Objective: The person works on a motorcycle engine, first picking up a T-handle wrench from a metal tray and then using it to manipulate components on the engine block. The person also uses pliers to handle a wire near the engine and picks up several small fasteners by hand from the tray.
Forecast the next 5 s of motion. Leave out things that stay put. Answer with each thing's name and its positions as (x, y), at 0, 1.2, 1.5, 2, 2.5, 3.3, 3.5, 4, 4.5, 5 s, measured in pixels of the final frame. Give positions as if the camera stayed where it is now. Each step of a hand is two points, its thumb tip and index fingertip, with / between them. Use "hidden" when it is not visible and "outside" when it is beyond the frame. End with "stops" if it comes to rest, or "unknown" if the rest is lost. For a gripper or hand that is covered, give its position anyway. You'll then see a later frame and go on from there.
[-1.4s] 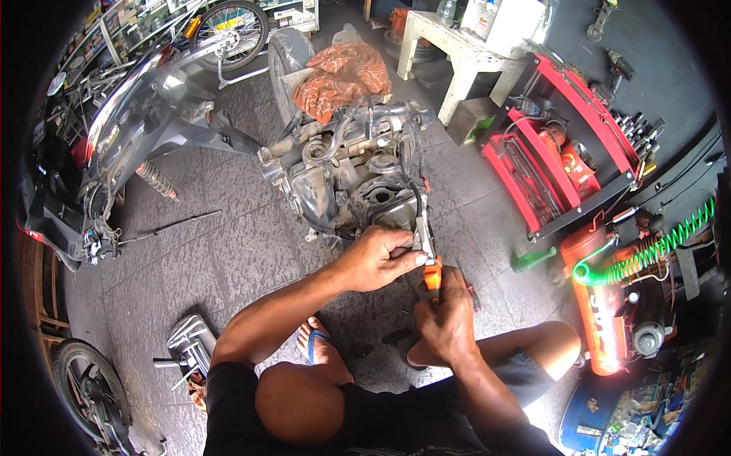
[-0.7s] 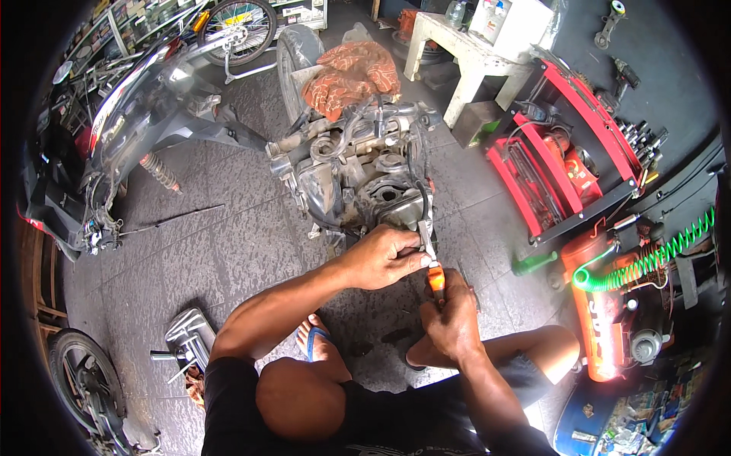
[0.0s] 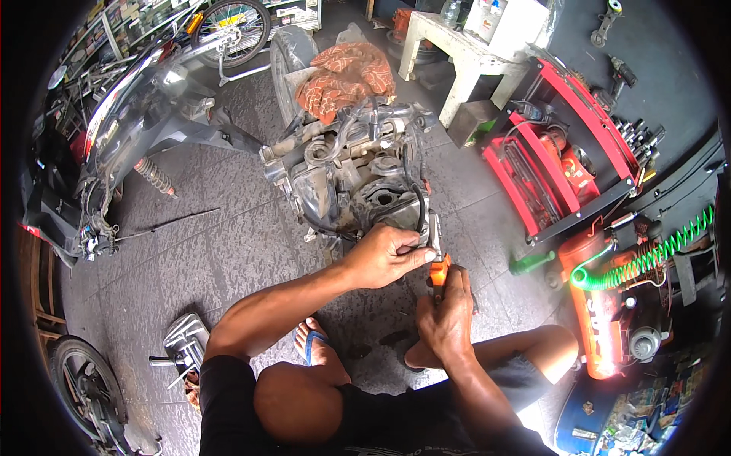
orange-handled pliers: (437, 264) (260, 338) (244, 343) (223, 370) (225, 376) stops
thin green wire: (416, 234) hidden hidden (451, 187) (451, 187) (451, 187) (451, 187) (404, 163) (377, 166) (380, 165)
left hand: (432, 256)/(409, 262) (335, 303)/(339, 313) (260, 352)/(256, 353) (231, 374)/(228, 380) (309, 324)/(321, 322) (258, 329)/(257, 331) (325, 278)/(319, 276) (371, 217)/(366, 207) (368, 211)/(362, 201) (374, 218)/(361, 201)
right hand: (435, 298)/(442, 274) (345, 338)/(343, 329) (363, 335)/(360, 328) (475, 289)/(491, 286) (377, 325)/(383, 315) (498, 261)/(495, 255) (562, 251)/(562, 254) (561, 284)/(559, 286) (548, 281)/(547, 284) (563, 283)/(564, 285)

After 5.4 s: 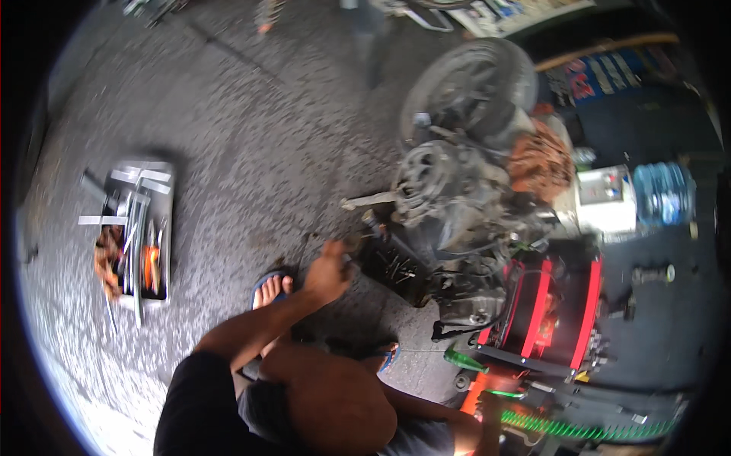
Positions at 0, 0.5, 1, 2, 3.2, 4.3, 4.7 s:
left hand: (349, 262)/(347, 250) (333, 260)/(336, 249) (446, 170)/(473, 193) (374, 199)/(380, 161) (496, 188)/(505, 163) (499, 206)/(491, 176) (503, 214)/(491, 190)
right hand: (484, 392)/(481, 394) (481, 388)/(479, 387) (479, 389)/(476, 388) (477, 388)/(485, 375) (465, 409)/(476, 399) (471, 407)/(481, 385) (465, 397)/(474, 377)

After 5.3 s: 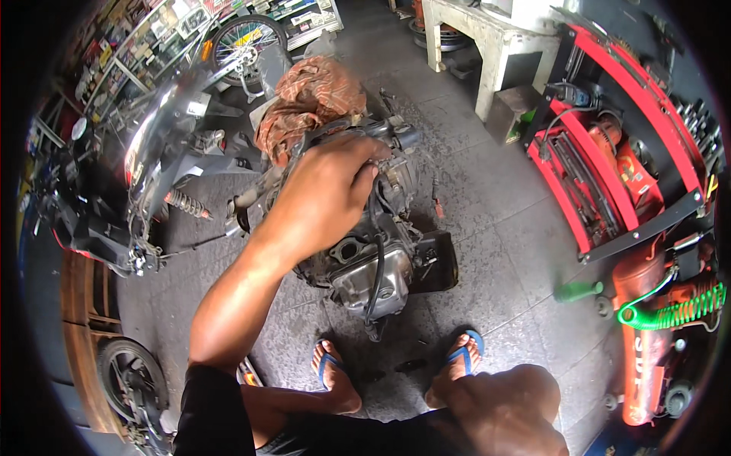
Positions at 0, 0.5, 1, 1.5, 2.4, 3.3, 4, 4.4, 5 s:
left hand: (367, 172)/(374, 157) (349, 180)/(353, 173) (355, 181)/(357, 174) (352, 185)/(357, 167) (358, 186)/(364, 164) (351, 180)/(367, 160) (237, 230)/(238, 235) (267, 259)/(261, 272) (345, 299)/(345, 303)
right hand: (447, 415)/(450, 390) (458, 410)/(454, 381) (460, 404)/(456, 372) (468, 402)/(464, 367) (472, 400)/(469, 363) (466, 387)/(476, 355) (467, 403)/(479, 372) (468, 392)/(471, 359) (472, 384)/(482, 356)

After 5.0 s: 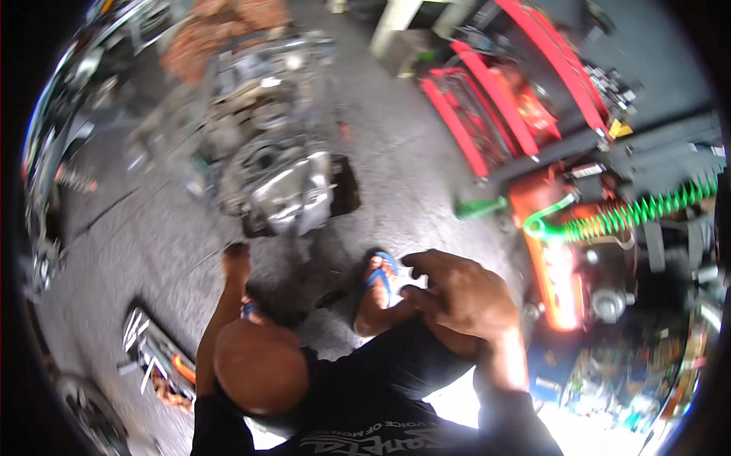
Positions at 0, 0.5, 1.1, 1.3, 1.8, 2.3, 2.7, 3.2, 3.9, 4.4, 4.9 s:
left hand: (244, 245)/(245, 250) (214, 270)/(218, 271) (237, 265)/(241, 265) (242, 264)/(243, 261) (198, 336)/(196, 339) (196, 336)/(192, 339) (217, 297)/(216, 296) (154, 143)/(154, 131) (156, 117)/(163, 103) (174, 232)/(176, 228) (185, 351)/(176, 352)
right hand: (416, 292)/(416, 264) (425, 286)/(435, 288) (455, 266)/(453, 258) (462, 268)/(452, 231) (411, 215)/(409, 191) (402, 207)/(408, 199) (396, 159)/(405, 153) (361, 26)/(371, 31) (352, 35)/(359, 26) (395, 29)/(392, 33) (419, 142)/(423, 141)

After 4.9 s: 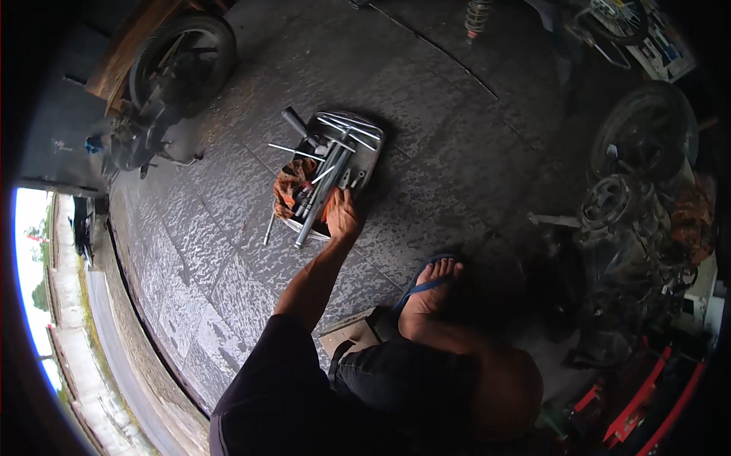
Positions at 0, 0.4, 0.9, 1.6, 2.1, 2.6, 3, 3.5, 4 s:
black plastic tray of bolts: (551, 291) (551, 291) (551, 291) (550, 297) (543, 300) (543, 315) (546, 320) (557, 352) (565, 361)
left hand: (350, 203)/(343, 191) (324, 178)/(311, 180) (495, 227)/(486, 222) (513, 263)/(502, 252) (509, 269)/(497, 258) (513, 290)/(496, 271) (508, 286)/(493, 269) (486, 335)/(493, 319) (489, 299)/(481, 289)
right hand: (607, 360)/(605, 359) (593, 389)/(591, 390) (598, 404)/(593, 405) (590, 420)/(586, 420) (596, 417)/(592, 416) (594, 427)/(591, 425) (590, 430)/(587, 428) (578, 443)/(574, 439) (578, 452)/(586, 446)

